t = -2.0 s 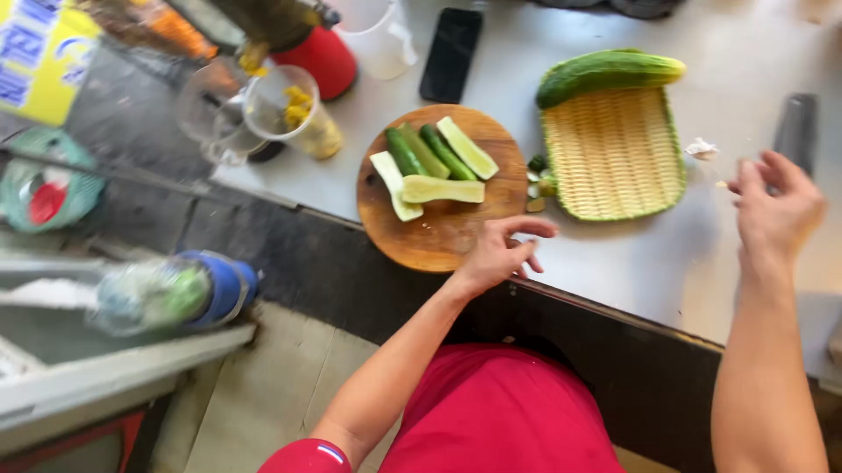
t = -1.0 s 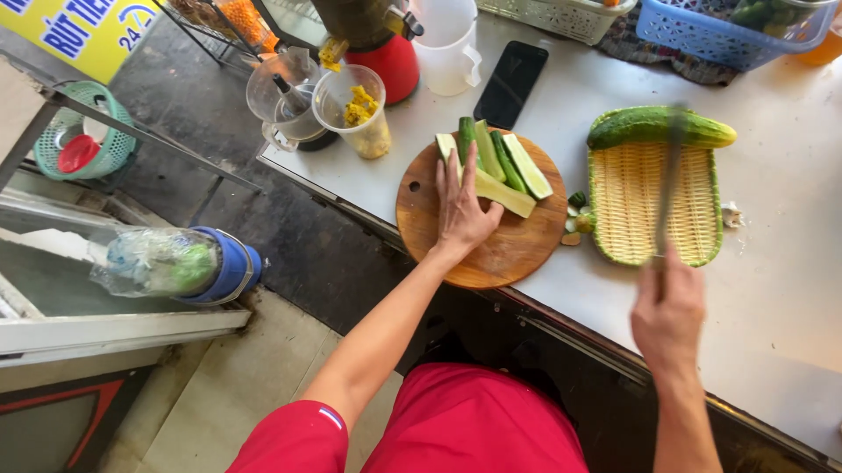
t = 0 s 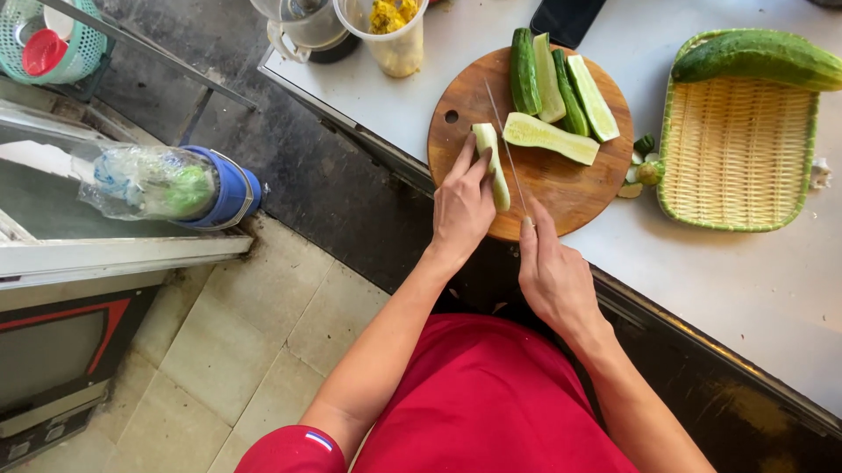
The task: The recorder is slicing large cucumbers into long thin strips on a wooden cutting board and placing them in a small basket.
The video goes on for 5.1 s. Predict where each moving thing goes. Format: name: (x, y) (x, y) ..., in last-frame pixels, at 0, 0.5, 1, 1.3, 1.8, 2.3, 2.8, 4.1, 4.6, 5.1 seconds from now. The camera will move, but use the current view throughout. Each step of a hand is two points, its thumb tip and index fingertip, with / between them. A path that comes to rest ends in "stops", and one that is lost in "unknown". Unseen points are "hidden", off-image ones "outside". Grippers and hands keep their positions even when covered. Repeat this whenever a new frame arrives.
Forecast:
kitchen knife with wooden handle: (510, 160) (502, 173) (503, 164) (494, 164) (495, 152) (492, 160) (501, 163) (503, 161) (503, 152) (495, 156)
right hand: (525, 229)/(534, 199) (519, 239)/(524, 212) (526, 227)/(527, 205) (513, 231)/(516, 206) (517, 220)/(517, 197) (515, 231)/(518, 205) (525, 226)/(526, 204) (525, 226)/(529, 207) (524, 221)/(529, 196) (520, 225)/(523, 199)

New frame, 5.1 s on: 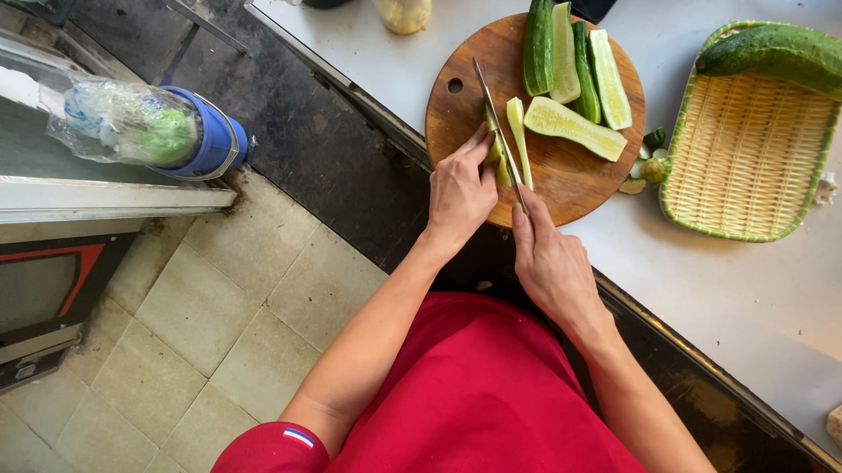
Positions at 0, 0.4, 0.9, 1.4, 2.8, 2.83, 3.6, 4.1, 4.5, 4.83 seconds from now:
kitchen knife with wooden handle: (501, 139) (500, 133) (500, 140) (496, 135) (497, 152) (498, 157) (511, 143) (511, 160) (515, 148) (506, 147)
left hand: (488, 160)/(492, 128) (489, 165)/(489, 132) (485, 162)/(489, 133) (486, 163)/(487, 133) (483, 164)/(489, 131) (482, 164)/(488, 131) (493, 155)/(483, 137) (495, 155)/(484, 141) stops
right hand: (519, 217)/(525, 188) (519, 202)/(522, 177) (517, 214)/(521, 184) (515, 210)/(520, 180) (514, 231)/(519, 195) (515, 235)/(521, 199) (525, 221)/(533, 188) (525, 238)/(533, 203) (529, 224)/(534, 192) (520, 225)/(527, 192)

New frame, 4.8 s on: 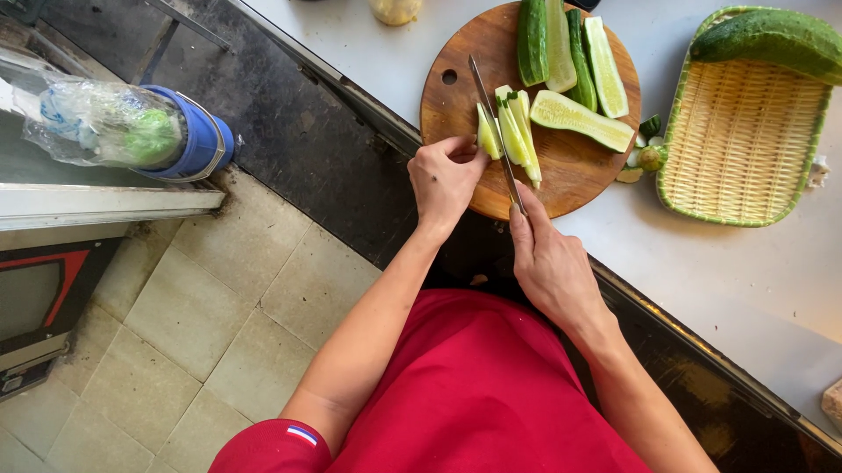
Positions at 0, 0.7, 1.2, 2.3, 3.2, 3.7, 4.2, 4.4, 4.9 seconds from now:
kitchen knife with wooden handle: (499, 138) (489, 124) (495, 143) (476, 132) (519, 141) (507, 139) (512, 145) (514, 134) (506, 141)
wide pale cucumber slab: (581, 121) (581, 121) (581, 121) (610, 125) (508, 165) (506, 150) stops
left hand: (487, 144)/(474, 136) (483, 149)/(474, 137) (487, 143)/(477, 139) (578, 114)/(594, 99) (475, 167)/(497, 136) (495, 149)/(495, 121) stops
right hand: (516, 217)/(522, 183) (506, 196)/(507, 164) (513, 220)/(517, 189) (509, 217)/(505, 198) (534, 219)/(542, 179) (530, 219)/(532, 189) (535, 225)/(535, 194) (540, 211)/(539, 189) (529, 222)/(530, 197)

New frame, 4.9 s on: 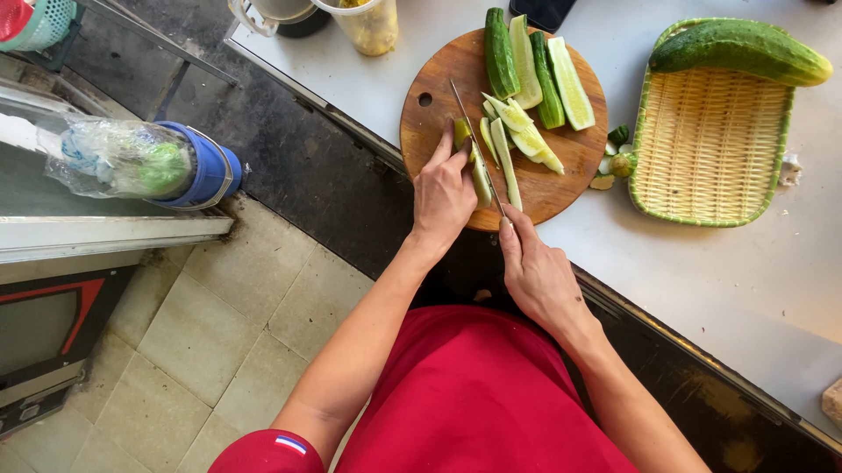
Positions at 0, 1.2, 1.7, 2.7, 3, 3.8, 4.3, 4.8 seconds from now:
kitchen knife with wooden handle: (480, 155) (481, 148) (478, 148) (476, 141) (478, 153) (476, 153) (471, 136) (479, 155)
wide pale cucumber slab: (472, 162) (473, 163) (473, 159) (472, 155) (472, 158) (470, 155) (469, 152) (459, 141)
left hand: (469, 162)/(469, 142) (467, 168)/(466, 140) (474, 158)/(469, 135) (468, 156)/(467, 136) (462, 161)/(467, 135) (464, 157)/(465, 137) (463, 171)/(462, 139) (454, 160)/(453, 130)
right hand: (504, 229)/(508, 207) (510, 217)/(512, 196) (508, 223)/(510, 199) (508, 216)/(508, 195) (506, 223)/(508, 200) (510, 228)/(510, 204) (498, 207)/(497, 186) (508, 224)/(513, 205)

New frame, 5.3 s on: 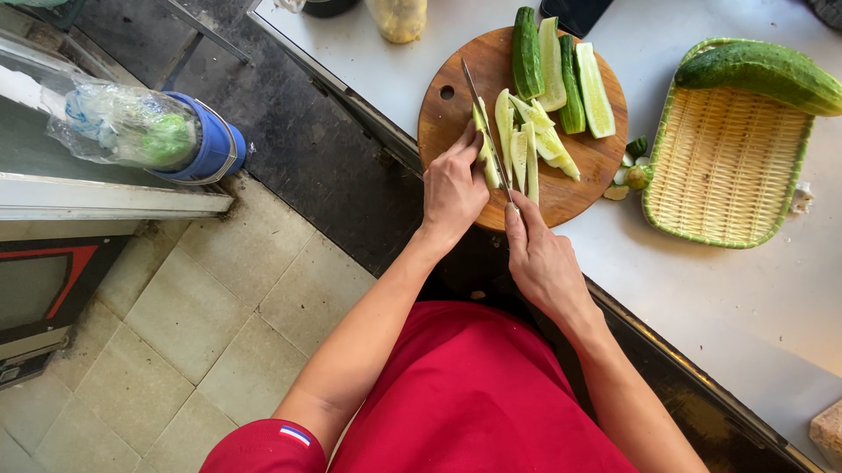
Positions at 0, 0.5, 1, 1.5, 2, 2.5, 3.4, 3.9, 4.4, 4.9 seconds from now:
kitchen knife with wooden handle: (489, 135) (487, 140) (494, 156) (492, 143) (491, 161) (486, 137) (485, 148) (485, 146) (485, 150) (483, 137)
left hand: (482, 157)/(481, 125) (472, 164)/(479, 136) (470, 165)/(474, 134) (478, 162)/(483, 132) (473, 165)/(481, 135) (477, 168)/(483, 140) (476, 163)/(477, 146) (475, 164)/(474, 150) stops
right hand: (512, 214)/(516, 193) (509, 214)/(513, 197) (512, 232)/(517, 211) (514, 222)/(517, 199) (514, 238)/(517, 215) (507, 213)/(511, 193) (508, 225)/(513, 205) (509, 220)/(512, 201) (507, 228)/(514, 209) (504, 208)/(508, 189)

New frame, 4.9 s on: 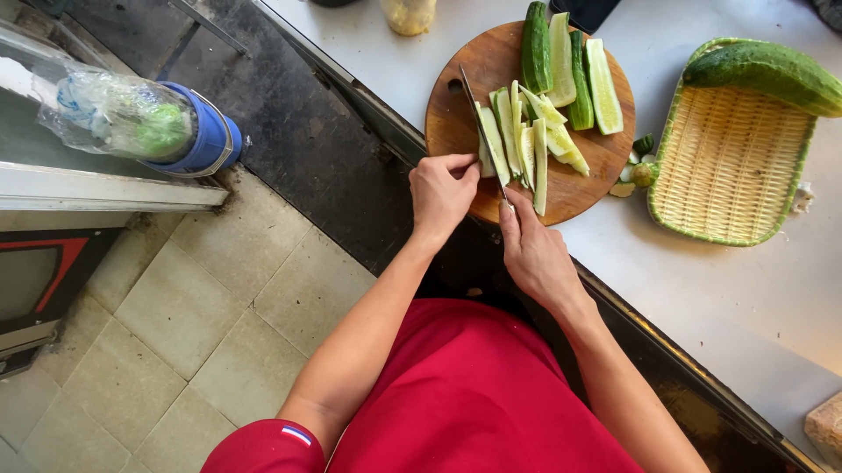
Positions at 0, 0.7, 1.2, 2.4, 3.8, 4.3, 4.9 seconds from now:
kitchen knife with wooden handle: (485, 138) (492, 148) (486, 161) (503, 203) (518, 212) (505, 209) (729, 217)
bunch of thin cucumber strips: (526, 135) (526, 135) (526, 135) (512, 145) (495, 134) (494, 134) (689, 138)
left hand: (477, 161)/(472, 152) (475, 163)/(472, 156) (472, 162)/(472, 154) (513, 164)/(500, 145) (517, 146)/(513, 112) (511, 142)/(511, 113) (720, 153)/(731, 121)
right hand: (506, 209)/(509, 191) (514, 227)/(517, 208) (510, 236)/(513, 218) (514, 255)/(521, 221) (532, 256)/(510, 251) (516, 243)/(494, 227) (728, 274)/(701, 253)

